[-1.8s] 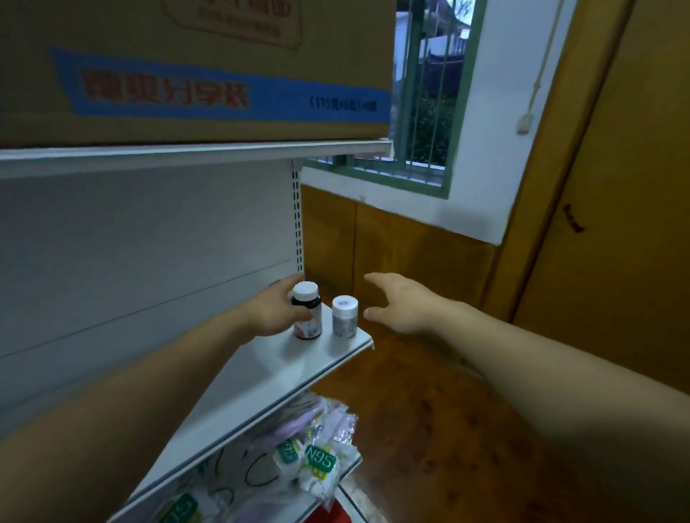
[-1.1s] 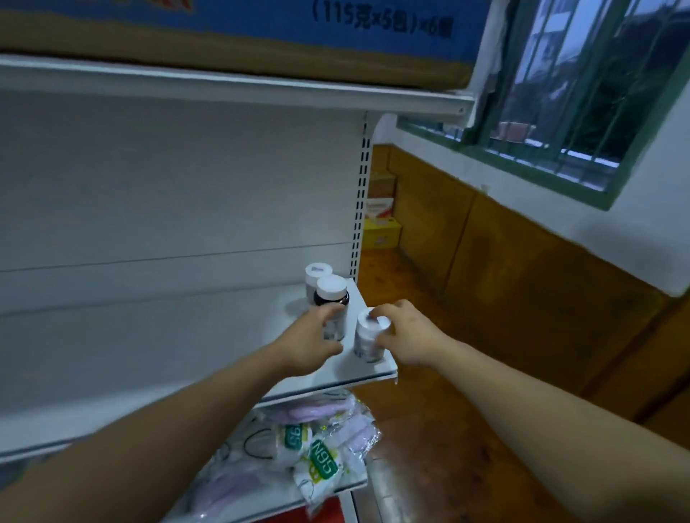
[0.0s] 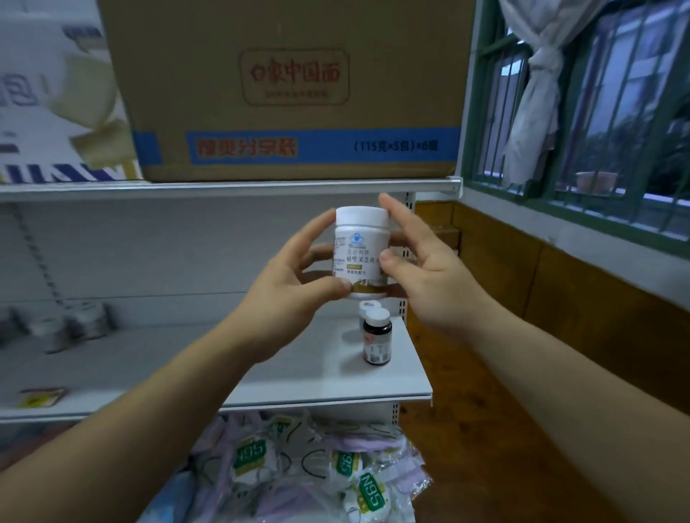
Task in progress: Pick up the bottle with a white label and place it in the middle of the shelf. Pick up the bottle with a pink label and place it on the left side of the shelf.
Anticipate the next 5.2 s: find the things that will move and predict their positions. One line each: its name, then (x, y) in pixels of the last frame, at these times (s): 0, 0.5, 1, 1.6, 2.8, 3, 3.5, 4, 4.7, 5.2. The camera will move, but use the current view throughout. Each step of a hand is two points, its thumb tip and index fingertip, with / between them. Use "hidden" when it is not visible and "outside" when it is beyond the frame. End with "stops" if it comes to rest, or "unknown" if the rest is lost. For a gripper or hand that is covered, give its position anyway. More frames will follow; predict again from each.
white bottle with white and gold label: (361, 252) (328, 239) (38, 333) outside (68, 335) (70, 333) hidden hidden hidden hidden
left hand: (351, 284)/(344, 206) (318, 283)/(298, 185) (48, 365)/(4, 288) outside (31, 350)/(45, 316) (31, 350)/(44, 314) (62, 320)/(81, 284) (212, 354)/(237, 308) (351, 344)/(360, 311) (359, 356)/(364, 328)
right hand: (379, 248)/(376, 186) (347, 238)/(345, 165) (59, 330)/(36, 259) outside (71, 342)/(78, 323) (71, 340)/(79, 321) (102, 325)/(133, 297) (253, 375)/(293, 340) (373, 343)/(395, 313) (379, 341)/(387, 312)

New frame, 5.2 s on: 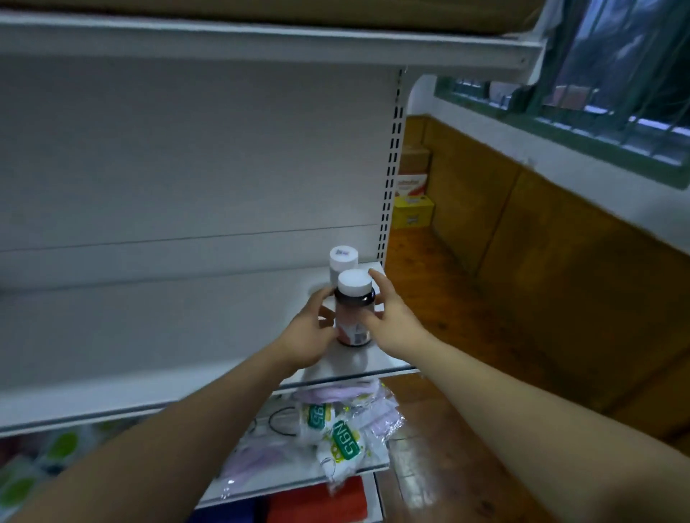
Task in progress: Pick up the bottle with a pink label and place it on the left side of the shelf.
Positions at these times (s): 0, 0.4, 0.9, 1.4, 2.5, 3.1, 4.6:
dark bottle with pink label and white cap: (354, 308) (286, 310) outside hidden hidden hidden outside
left hand: (334, 329)/(339, 290) (278, 348)/(263, 281) unknown
right hand: (359, 308)/(369, 267) (305, 292)/(303, 242) outside unknown

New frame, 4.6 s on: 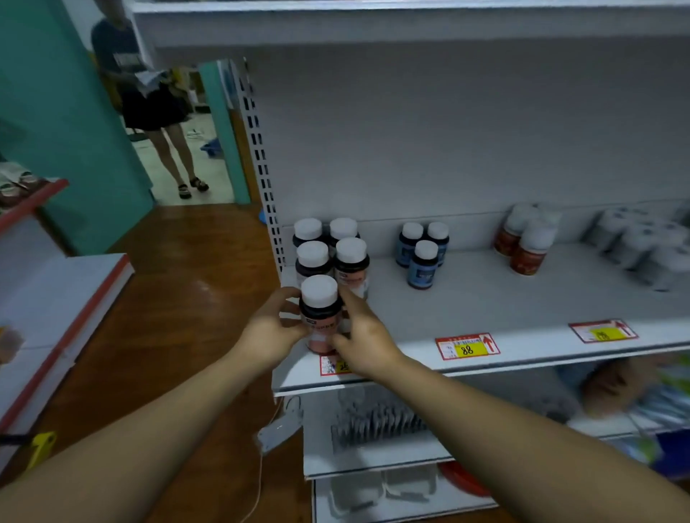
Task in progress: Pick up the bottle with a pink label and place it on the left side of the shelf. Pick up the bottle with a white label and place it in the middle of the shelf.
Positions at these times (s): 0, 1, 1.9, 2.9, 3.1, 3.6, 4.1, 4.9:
left hand: (307, 327)/(303, 296) (376, 235)/(356, 173) outside outside outside outside outside outside
right hand: (332, 333)/(330, 280) (435, 252)/(442, 195) outside outside outside outside outside outside

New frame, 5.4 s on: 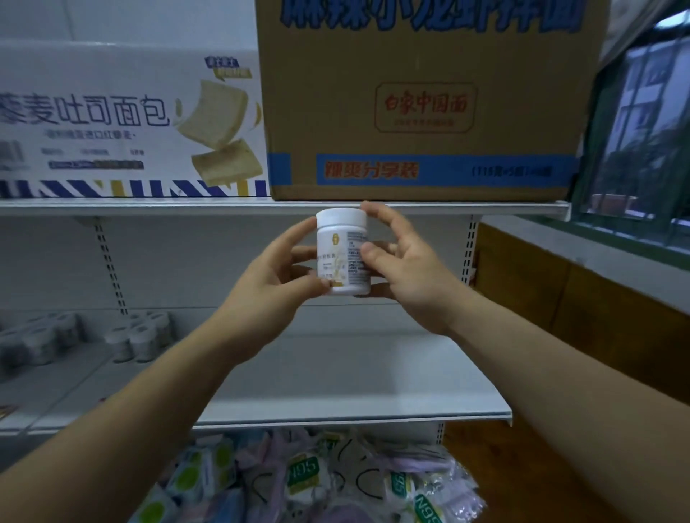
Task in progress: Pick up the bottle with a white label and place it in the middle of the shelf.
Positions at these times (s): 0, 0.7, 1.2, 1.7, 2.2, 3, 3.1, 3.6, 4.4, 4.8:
white bottle with white and gold label: (343, 251) (350, 233) (291, 268) outside outside (90, 365) (91, 361) (97, 354) (109, 355) (109, 356)
left hand: (331, 281)/(327, 210) (361, 286)/(331, 182) (309, 318)/(269, 221) outside outside (63, 381)/(77, 357) (66, 378)/(81, 354) (77, 356)/(87, 327) (106, 366)/(121, 323) (95, 356)/(97, 313)
right hand: (357, 242)/(357, 200) (372, 230)/(370, 169) (303, 271)/(304, 207) outside outside (97, 370)/(107, 348) (97, 368)/(109, 346) (106, 353)/(132, 324) (135, 348)/(152, 320) (140, 339)/(154, 305)

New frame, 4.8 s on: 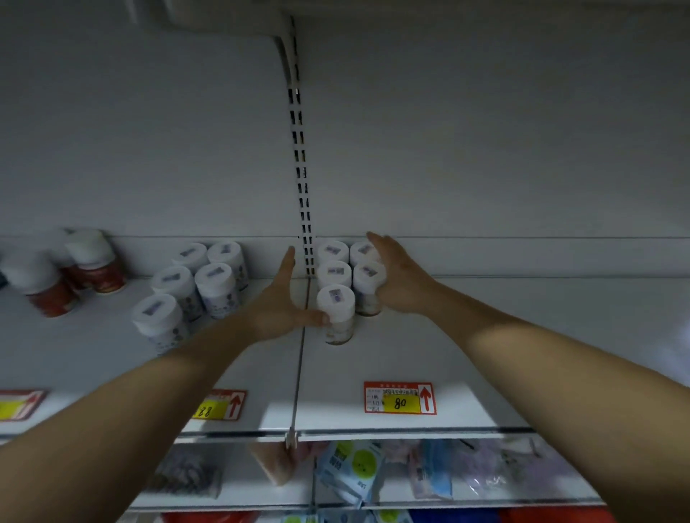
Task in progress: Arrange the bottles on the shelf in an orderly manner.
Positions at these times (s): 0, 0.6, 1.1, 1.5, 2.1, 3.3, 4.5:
left hand: (331, 318)/(292, 246) (141, 328)/(123, 242) (169, 341)/(145, 265) (163, 342)/(169, 258) (174, 337)/(182, 257) (15, 306)/outside outside
right hand: (373, 289)/(370, 234) (204, 308)/(234, 241) (192, 306)/(222, 247) (201, 304)/(223, 254) (208, 304)/(228, 257) (20, 284)/(52, 236) (35, 243)/(43, 192)

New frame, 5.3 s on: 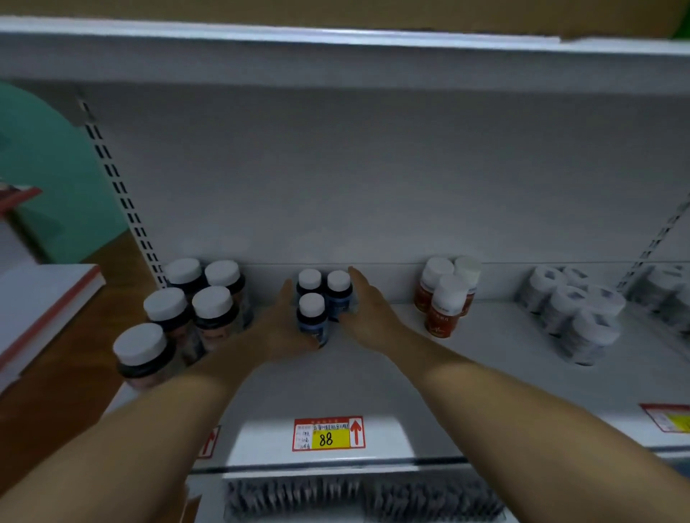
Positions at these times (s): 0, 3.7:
dark bottle with pink label and white cap: (151, 361) (167, 354)
left hand: (322, 333)/(291, 278) (173, 371)/(171, 300)
right hand: (338, 311)/(352, 269) (196, 335)/(198, 300)

